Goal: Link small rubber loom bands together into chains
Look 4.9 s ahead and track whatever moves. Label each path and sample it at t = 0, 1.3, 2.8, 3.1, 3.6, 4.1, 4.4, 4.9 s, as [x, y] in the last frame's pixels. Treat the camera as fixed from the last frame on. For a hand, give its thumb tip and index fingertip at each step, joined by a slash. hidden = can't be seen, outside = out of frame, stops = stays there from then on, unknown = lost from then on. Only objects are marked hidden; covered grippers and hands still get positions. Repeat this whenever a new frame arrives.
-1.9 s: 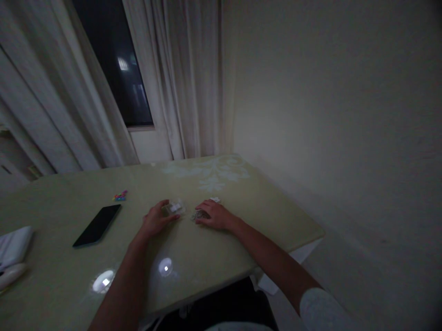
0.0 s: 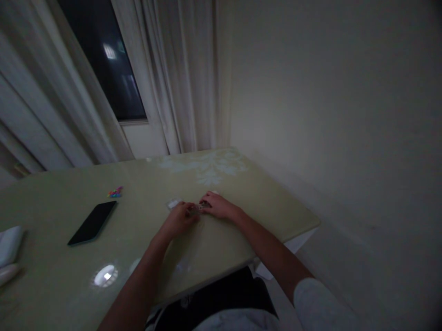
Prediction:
left hand: [197, 212]/[195, 207] [195, 214]/[193, 209] [193, 208]/[192, 204] [199, 210]/[198, 202] [182, 207]/[177, 194] [183, 220]/[186, 203] [182, 219]/[189, 205] [183, 222]/[193, 217]
right hand: [201, 212]/[199, 206] [200, 224]/[198, 208] [255, 310]/[248, 307] [215, 231]/[212, 232] [212, 235]/[205, 215] [201, 214]/[197, 208] [201, 215]/[197, 213] [205, 213]/[203, 213]

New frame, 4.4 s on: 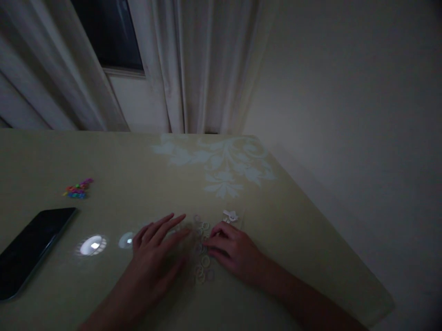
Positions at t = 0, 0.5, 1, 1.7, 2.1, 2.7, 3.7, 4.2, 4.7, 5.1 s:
clear plastic compartment box: [172, 239] [163, 233] stops
bunch of light blue loom bands: hidden hidden hidden [205, 246] [192, 255] [199, 262] [197, 257] [194, 257] [185, 253] [190, 254]
left hand: [179, 253]/[191, 231] [179, 259]/[195, 252] [182, 259]/[201, 256] [196, 259]/[199, 241] [188, 256]/[192, 252] [199, 263]/[203, 254] [193, 256]/[198, 256] [187, 258]/[195, 253] [181, 252]/[185, 249] [184, 253]/[190, 250]
right hand: [209, 252]/[202, 247] [214, 248]/[211, 248] [213, 244]/[214, 241] [209, 248]/[207, 248] [211, 244]/[211, 243] [210, 258]/[210, 258] [204, 247]/[203, 251] [204, 240]/[199, 238] [204, 238]/[202, 239] [199, 254]/[198, 255]

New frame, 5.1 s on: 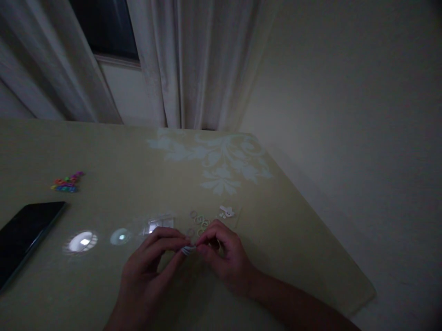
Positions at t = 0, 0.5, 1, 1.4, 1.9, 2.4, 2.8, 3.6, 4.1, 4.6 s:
bunch of light blue loom bands: [188, 249] [173, 246] [196, 258] [183, 249] [186, 251] [188, 250] [194, 254] stops
left hand: [182, 248]/[187, 246] [175, 244]/[177, 242] [189, 257]/[199, 251] [180, 252]/[187, 244] [181, 251]/[188, 245] [182, 250]/[192, 245] [190, 254]/[197, 250] stops
right hand: [197, 250]/[196, 250] [176, 281]/[178, 273] [200, 255]/[201, 259] [210, 228]/[210, 229] [205, 228]/[201, 221] [205, 227]/[204, 227] [200, 254]/[198, 251] [216, 246]/[215, 245] [208, 238]/[207, 237] [215, 230]/[215, 229]

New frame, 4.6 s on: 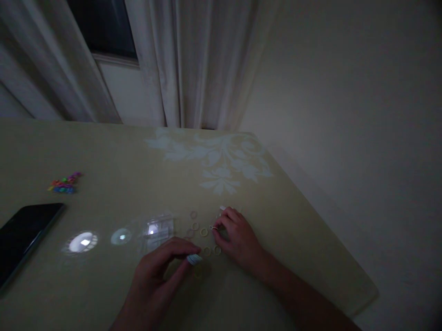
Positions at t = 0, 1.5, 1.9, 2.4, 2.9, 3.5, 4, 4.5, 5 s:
bunch of light blue loom bands: [194, 258] [196, 260] hidden hidden hidden [150, 240] stops
bunch of white loom bands: hidden hidden hidden hidden hidden hidden [182, 239] [184, 249] [179, 244]
left hand: [190, 257]/[198, 253] [192, 257]/[200, 253] [130, 254]/[157, 239] [128, 258]/[156, 240] [130, 259]/[156, 241] [189, 261]/[201, 249] [175, 243]/[179, 238] [180, 248]/[189, 243] [177, 246]/[182, 238]
right hand: [215, 230]/[214, 229] [203, 257]/[204, 259] [208, 239]/[208, 238] [206, 239]/[204, 239] [194, 254]/[196, 252] [195, 248]/[195, 256] [189, 265]/[191, 260] [198, 246]/[198, 252] [188, 256]/[185, 255]

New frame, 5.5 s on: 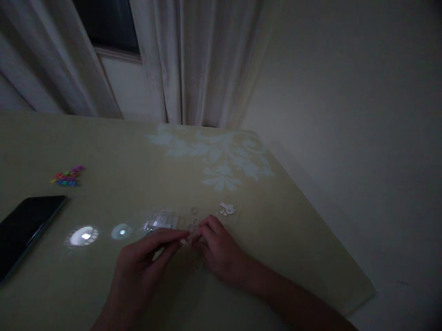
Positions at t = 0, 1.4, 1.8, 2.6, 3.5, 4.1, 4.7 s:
bunch of white loom bands: [184, 241] [192, 244] [194, 243] [190, 242] [198, 253] hidden hidden
left hand: [180, 241]/[187, 236] [187, 245]/[194, 242] [187, 247]/[197, 238] [184, 243]/[191, 239] [193, 251]/[200, 250] [144, 249]/[167, 235] [169, 245]/[172, 246]
right hand: [194, 241]/[193, 243] [200, 235]/[202, 243] [197, 240]/[201, 247] [211, 256]/[211, 251] [202, 252]/[206, 255] [211, 230]/[211, 232] [224, 251]/[222, 252]

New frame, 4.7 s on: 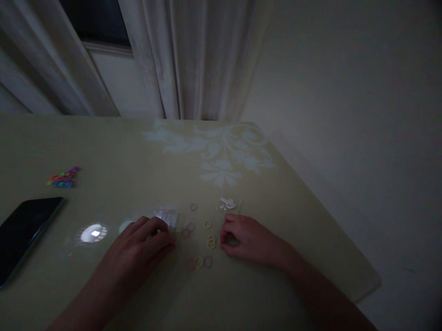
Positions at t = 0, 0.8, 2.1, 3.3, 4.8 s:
bunch of yellow loom bands: [211, 242] [200, 251] [189, 247] [194, 250] [196, 248]
left hand: [169, 242]/[172, 243] [190, 251]/[198, 253] [186, 245]/[191, 244] [187, 246]/[197, 245] [190, 248]/[196, 245]
right hand: [226, 246]/[224, 246] [200, 254]/[205, 252] [213, 249]/[210, 246] [210, 254]/[211, 249] [205, 238]/[206, 243]

